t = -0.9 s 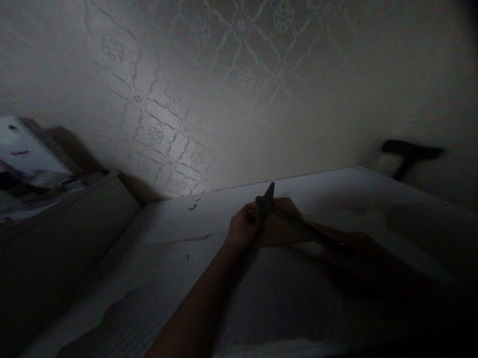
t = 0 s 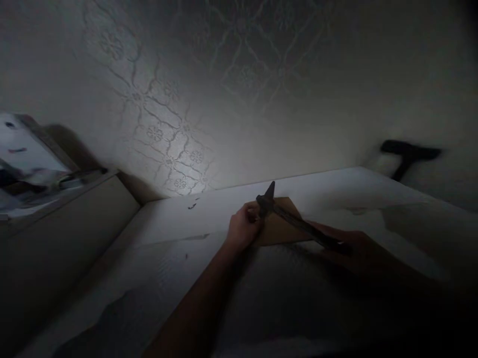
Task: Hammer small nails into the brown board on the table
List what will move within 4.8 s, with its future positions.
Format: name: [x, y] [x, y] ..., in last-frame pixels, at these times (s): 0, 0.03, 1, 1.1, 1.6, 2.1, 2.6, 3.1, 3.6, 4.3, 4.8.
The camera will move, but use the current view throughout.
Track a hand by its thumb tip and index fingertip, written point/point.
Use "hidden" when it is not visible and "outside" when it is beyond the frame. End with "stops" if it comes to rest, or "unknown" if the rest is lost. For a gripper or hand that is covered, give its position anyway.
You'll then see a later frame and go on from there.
dark hammer with black grip: [317, 233] [316, 234] [319, 234] [319, 234] [321, 234] [321, 234] [320, 234] [314, 234] [306, 232] stops

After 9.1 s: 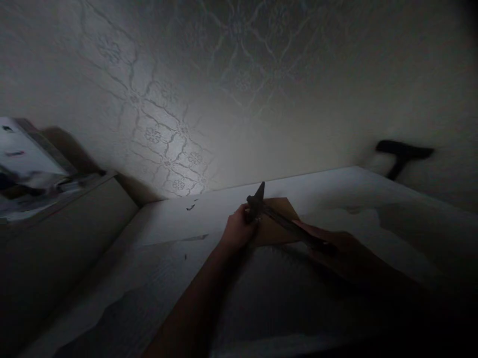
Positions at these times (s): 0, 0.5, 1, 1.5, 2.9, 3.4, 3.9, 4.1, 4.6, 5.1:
dark hammer with black grip: [302, 234] [302, 235] [309, 235] [310, 235] hidden [322, 210] stops
left hand: [257, 223]/[254, 208] [257, 223]/[254, 209] [255, 224]/[255, 209] [255, 224]/[254, 208] [257, 224]/[261, 219] [257, 223]/[262, 222] [259, 221]/[261, 221] [256, 216]/[255, 215] [245, 212]/[245, 213] [193, 209]/[196, 206]

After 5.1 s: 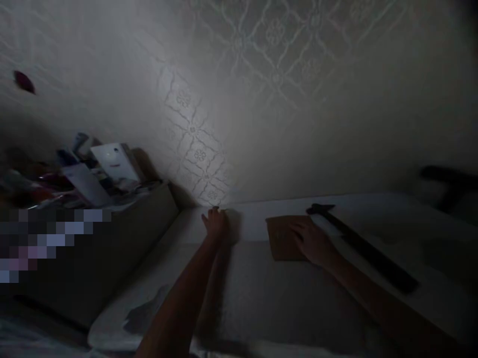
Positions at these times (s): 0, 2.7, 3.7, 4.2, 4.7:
small metal nail: hidden [273, 221] [271, 222] [274, 229] [280, 231]
left hand: [225, 217]/[226, 214] [283, 221]/[280, 226] [276, 228]/[278, 223] [275, 235]/[280, 224] [273, 240]/[283, 226]
right hand: [294, 232]/[286, 227] [279, 223]/[275, 223] [287, 228]/[284, 229] [287, 232]/[285, 234] [288, 233]/[286, 236]

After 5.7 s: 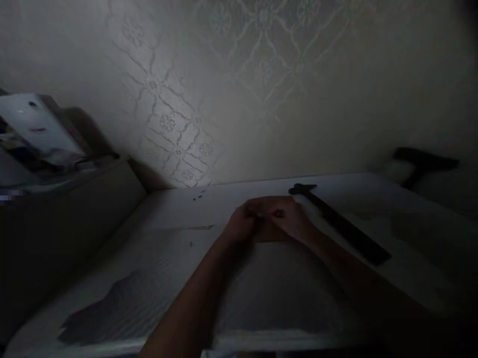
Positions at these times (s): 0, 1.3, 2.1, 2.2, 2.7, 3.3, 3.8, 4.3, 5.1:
small metal nail: [261, 214] [262, 215] [266, 214] [267, 214] [268, 214] [270, 206] [271, 210] stops
left hand: [252, 223]/[263, 207] [254, 223]/[263, 207] [265, 222]/[267, 205] [265, 222]/[268, 204] [267, 220]/[270, 221] [272, 205]/[269, 210] [271, 210]/[268, 216] [271, 213]/[269, 217] [270, 214]/[269, 216]
right hand: [270, 215]/[266, 217] [270, 216]/[267, 219] [305, 195]/[301, 195] [316, 199]/[312, 196] [322, 205]/[320, 202] stops

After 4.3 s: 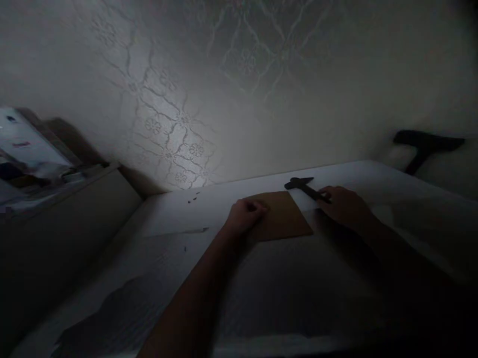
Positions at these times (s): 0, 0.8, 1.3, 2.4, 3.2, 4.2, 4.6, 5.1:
dark hammer with black grip: [328, 202] [328, 202] [327, 202] [311, 213] stops
left hand: [266, 211]/[265, 215] [265, 212]/[265, 214] [266, 212]/[265, 214] [262, 219]/[259, 212] stops
right hand: [319, 200]/[318, 196] [320, 201]/[318, 197] [321, 205]/[320, 201] [315, 221]/[300, 206] stops

